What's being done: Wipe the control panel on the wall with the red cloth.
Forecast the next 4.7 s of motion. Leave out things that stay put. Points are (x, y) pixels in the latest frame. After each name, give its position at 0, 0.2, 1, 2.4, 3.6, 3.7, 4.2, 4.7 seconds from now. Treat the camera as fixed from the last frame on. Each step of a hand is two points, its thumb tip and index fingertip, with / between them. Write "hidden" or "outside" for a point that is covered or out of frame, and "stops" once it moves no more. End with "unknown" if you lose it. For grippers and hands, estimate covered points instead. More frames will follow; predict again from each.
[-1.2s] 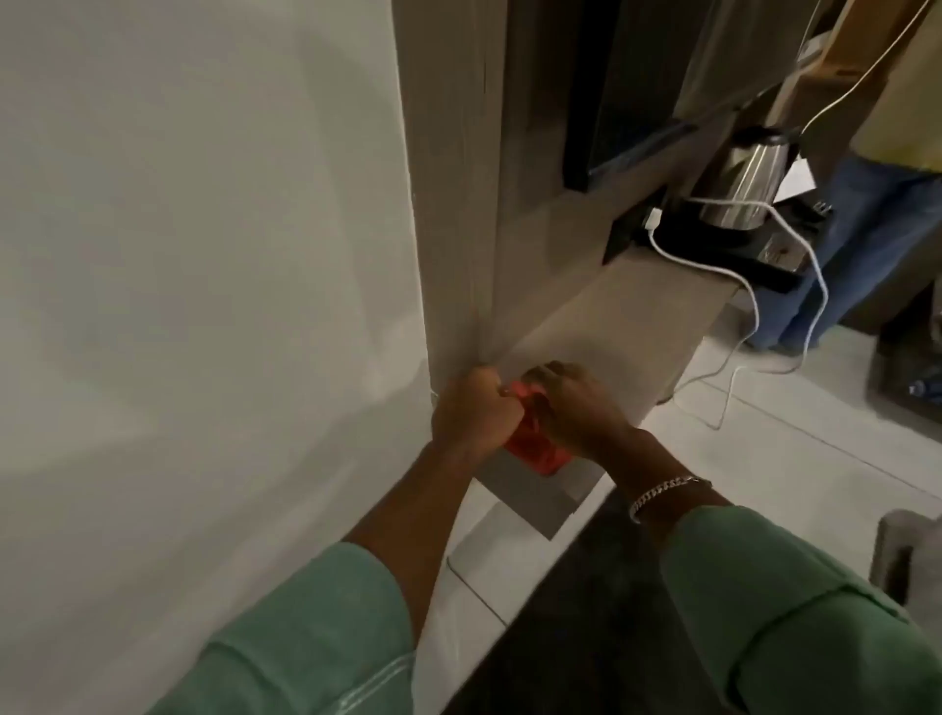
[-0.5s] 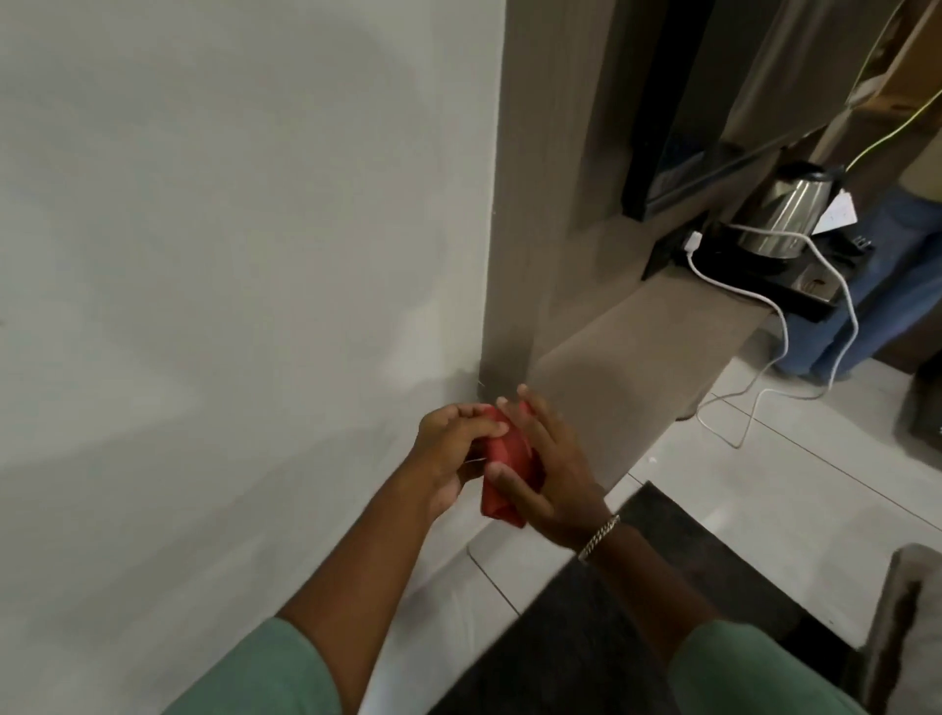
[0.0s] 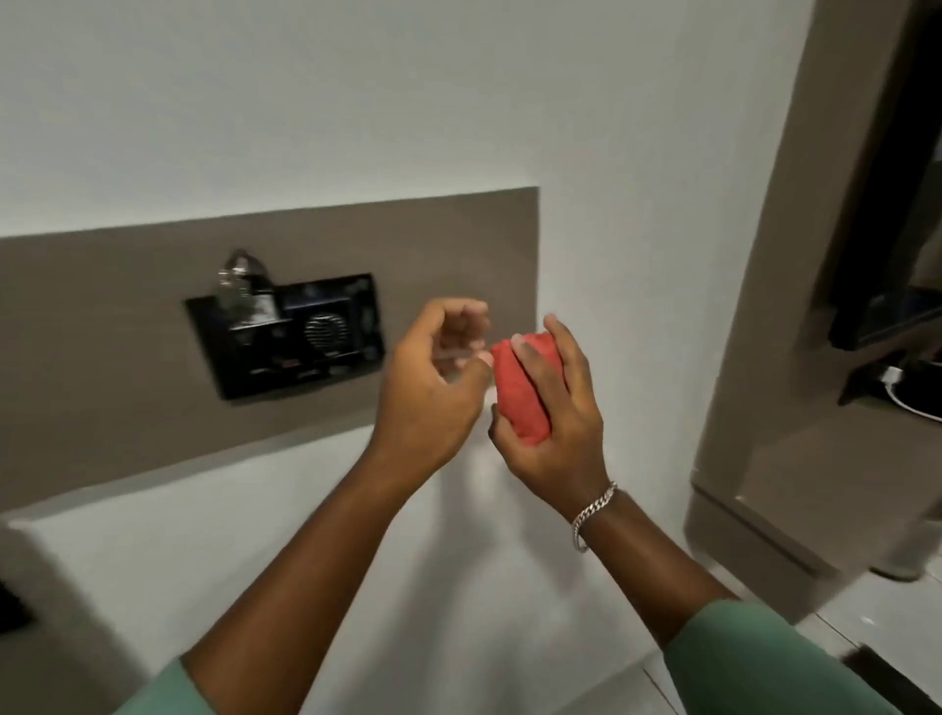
red cloth: (525, 386) (405, 346) (354, 325) (341, 371) (332, 350) (287, 341) (268, 348) (359, 422)
left hand: (484, 349)/(491, 309) (159, 282)/(162, 251) (161, 344)/(105, 263) (167, 342)/(105, 260) (170, 343)/(108, 262) (167, 343)/(105, 261) (164, 345)/(109, 265) (340, 444)/(356, 427)
right hand: (501, 410)/(522, 338) (367, 370)/(395, 293) (343, 300)/(354, 266) (314, 364)/(365, 315) (294, 347)/(337, 295) (246, 341)/(291, 282) (231, 353)/(270, 293) (340, 416)/(382, 348)

